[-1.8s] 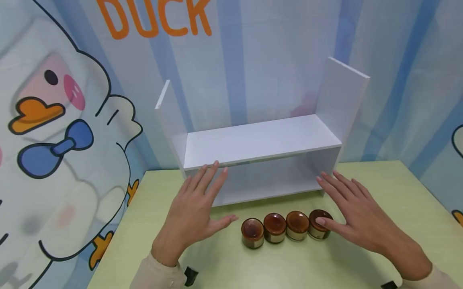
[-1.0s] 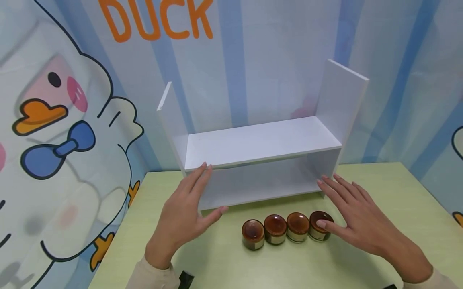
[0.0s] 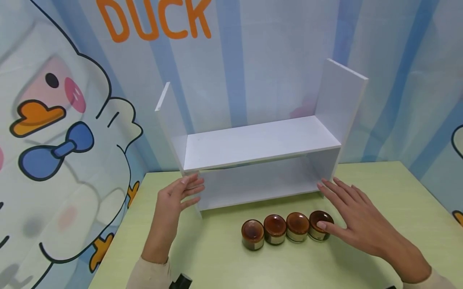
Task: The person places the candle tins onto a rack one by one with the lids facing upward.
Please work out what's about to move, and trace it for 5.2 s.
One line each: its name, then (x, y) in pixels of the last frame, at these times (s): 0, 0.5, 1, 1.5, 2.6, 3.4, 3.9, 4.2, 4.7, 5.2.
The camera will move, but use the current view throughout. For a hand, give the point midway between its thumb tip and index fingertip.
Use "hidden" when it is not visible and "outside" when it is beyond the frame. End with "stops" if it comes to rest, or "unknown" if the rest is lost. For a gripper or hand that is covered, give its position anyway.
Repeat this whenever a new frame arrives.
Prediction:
left hand: (197, 173) (198, 171) (194, 166) (196, 164) stops

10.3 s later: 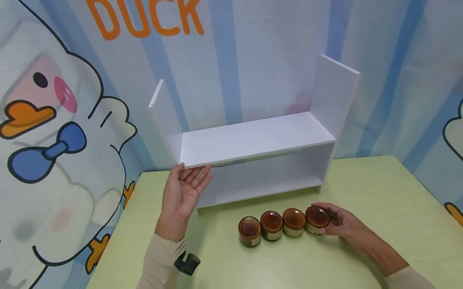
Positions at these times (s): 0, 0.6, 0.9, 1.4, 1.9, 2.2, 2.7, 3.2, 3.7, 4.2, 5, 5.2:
right hand: (309, 211) (310, 211) (310, 211) (311, 209) (314, 207) (316, 206) (318, 206) (319, 206) stops

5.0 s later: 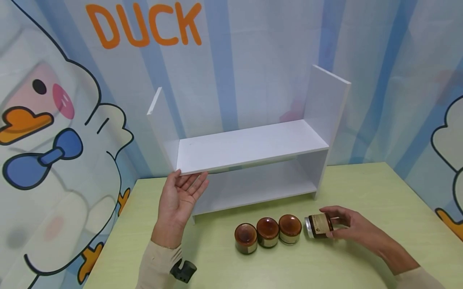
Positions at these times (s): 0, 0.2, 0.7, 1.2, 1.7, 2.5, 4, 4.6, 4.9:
right hand: (316, 214) (316, 215) (317, 215) (317, 216) (315, 214) (311, 213) (305, 215) (305, 209) (307, 209)

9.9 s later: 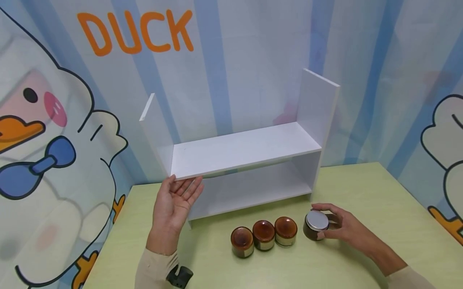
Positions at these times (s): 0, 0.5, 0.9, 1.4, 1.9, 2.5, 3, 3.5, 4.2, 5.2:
amber glass candle jar with silver lid: (315, 226) (316, 225) (315, 226) (315, 225) (316, 225) (315, 225) (315, 225) (315, 225) (314, 224) (311, 214)
right hand: (309, 214) (309, 214) (309, 214) (309, 214) (309, 215) (309, 215) (309, 215) (308, 215) (308, 213) (304, 203)

